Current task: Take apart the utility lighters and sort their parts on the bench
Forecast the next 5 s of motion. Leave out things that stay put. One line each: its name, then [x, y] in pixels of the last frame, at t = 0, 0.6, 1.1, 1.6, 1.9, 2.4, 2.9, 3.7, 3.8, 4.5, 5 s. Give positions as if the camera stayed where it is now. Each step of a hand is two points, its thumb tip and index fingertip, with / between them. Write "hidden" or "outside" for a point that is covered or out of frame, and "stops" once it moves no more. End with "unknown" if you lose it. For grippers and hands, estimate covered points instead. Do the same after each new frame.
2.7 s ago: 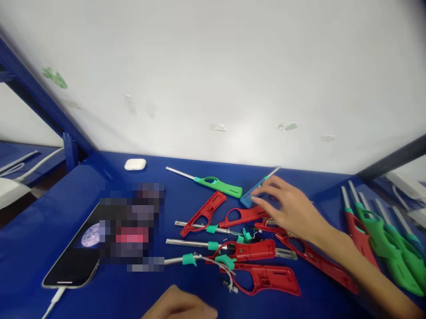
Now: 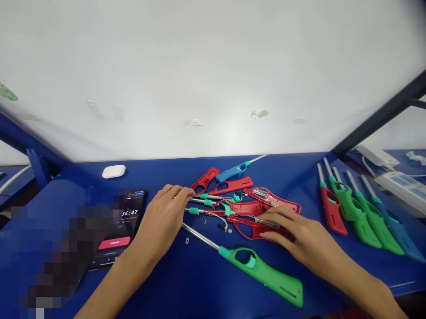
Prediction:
metal lighter wand with teal collar and wires: [194, 211] [195, 207] [203, 175] [207, 175] stops
metal lighter wand with teal collar and wires: [208, 203] [208, 203] [208, 203] [208, 203] [208, 203] [203, 204] [197, 199] [186, 187] [191, 182] [201, 171] [202, 176]
metal lighter wand with teal collar and black igniter: [204, 197] [204, 197] [204, 197] [204, 197] [204, 197] [200, 197] [199, 196] [194, 184] [200, 179] [208, 169] [211, 172]
red lighter casing half: [256, 230] [256, 230] [256, 230] [256, 230] [259, 231] [267, 210] [260, 187] [270, 191] [270, 191] hidden hidden
red lighter casing half: [244, 208] [246, 207] [261, 196] [264, 177] stops
clear fuel tank: [268, 222] [268, 222] [268, 222] [268, 222] [268, 222] [268, 222] [268, 222] [280, 210] [282, 201] [271, 178] [264, 184]
left hand: [187, 199]/[194, 198] [195, 205]/[199, 205] [203, 176]/[207, 173] [206, 182]/[210, 178] [195, 201]/[200, 197] [190, 197]/[197, 196] [187, 194]/[192, 196] [177, 186]/[183, 184] [181, 183]/[187, 180] [199, 172]/[196, 168] [198, 178]/[197, 172]
right hand: [266, 229]/[258, 219] [259, 199]/[254, 202] [274, 190]/[269, 193] [281, 193]/[279, 188] [268, 239]/[267, 222] [281, 223]/[278, 217] [269, 193]/[267, 184] [289, 214]/[281, 208] [291, 208]/[284, 202] [271, 178]/[270, 179] [264, 184]/[263, 181]

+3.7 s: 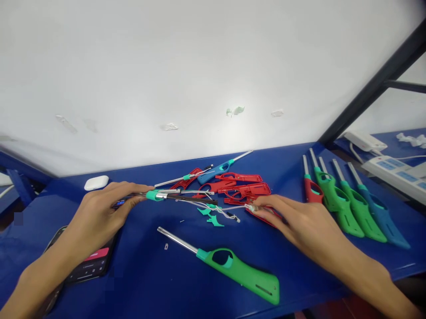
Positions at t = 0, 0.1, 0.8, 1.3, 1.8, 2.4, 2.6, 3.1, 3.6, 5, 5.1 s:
metal lighter wand with teal collar and wires: [152, 195] [158, 189] [181, 175] [182, 179] [183, 180] [181, 181] [182, 183] [185, 185] [185, 185] [200, 196] [201, 196]
metal lighter wand with teal collar and black igniter: [154, 192] [160, 187] [183, 173] [185, 177] [185, 177] [185, 177] [185, 177] [180, 181] stops
red lighter casing half: [243, 200] [243, 200] [243, 200] [243, 200] [243, 200] [243, 200] [234, 195] [248, 188] stops
clear fuel tank: [254, 208] [255, 199] [250, 176] [245, 182] hidden hidden hidden hidden hidden hidden hidden
left hand: [145, 195]/[154, 192] [149, 191]/[157, 187] [179, 176]/[178, 172] [179, 182]/[178, 176] [177, 183]/[182, 179] [175, 184]/[182, 180] [176, 186]/[182, 182] [179, 188]/[186, 185] [179, 188]/[186, 184] [195, 198]/[203, 189] [195, 200]/[206, 190]
right hand: [259, 212]/[256, 206] [261, 206]/[258, 200] [249, 176]/[250, 177] [245, 182]/[244, 179] [237, 188]/[237, 188] [242, 184]/[238, 187] [244, 182]/[239, 184] [245, 183]/[238, 187] [246, 179]/[239, 183] [233, 195]/[225, 196] [232, 195]/[225, 196]

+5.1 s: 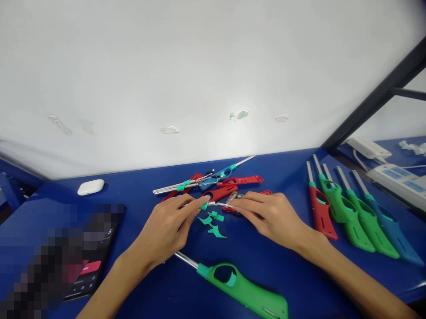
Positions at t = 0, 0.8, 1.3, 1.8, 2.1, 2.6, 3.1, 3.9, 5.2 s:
metal lighter wand with teal collar and wires: [204, 206] [205, 218] [203, 220] [204, 220] [205, 221] [206, 218] [207, 216] [194, 195] [190, 195]
left hand: [197, 210]/[209, 198] [208, 218]/[211, 220] [205, 220]/[205, 230] [206, 221]/[210, 224] [206, 221]/[212, 223] [204, 218]/[214, 216] [206, 216]/[210, 220] [207, 201]/[212, 192] [149, 235]/[157, 233]
right hand: [237, 206]/[229, 205] [239, 214]/[224, 217] [235, 218]/[223, 220] [236, 218]/[224, 219] [234, 221]/[224, 221] [240, 208]/[223, 201] [228, 210]/[219, 209] [240, 212]/[231, 199] [229, 237]/[230, 231]

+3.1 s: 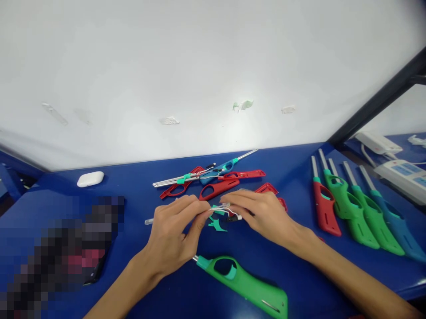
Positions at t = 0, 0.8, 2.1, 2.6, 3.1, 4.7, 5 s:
green utility lighter: [233, 273] [233, 273] [233, 273] [241, 269] stops
metal lighter wand with teal collar and wires: [208, 209] [195, 188] [190, 189] stops
clear fuel tank: [245, 191] [245, 191] [245, 191] [245, 191] [245, 191] hidden [137, 261]
clear fuel tank: hidden hidden [263, 210] [271, 209] [270, 208] [199, 310] [182, 265]
left hand: [206, 209]/[211, 214] [208, 195]/[213, 186] [148, 228]/[156, 226] [186, 258]/[199, 260] [240, 210]/[236, 201] unknown
right hand: [229, 204]/[220, 203] [242, 206]/[232, 193] [230, 231]/[231, 225] [259, 285]/[257, 258] [275, 207]/[271, 205] outside/[204, 302] [199, 261]/[198, 251]

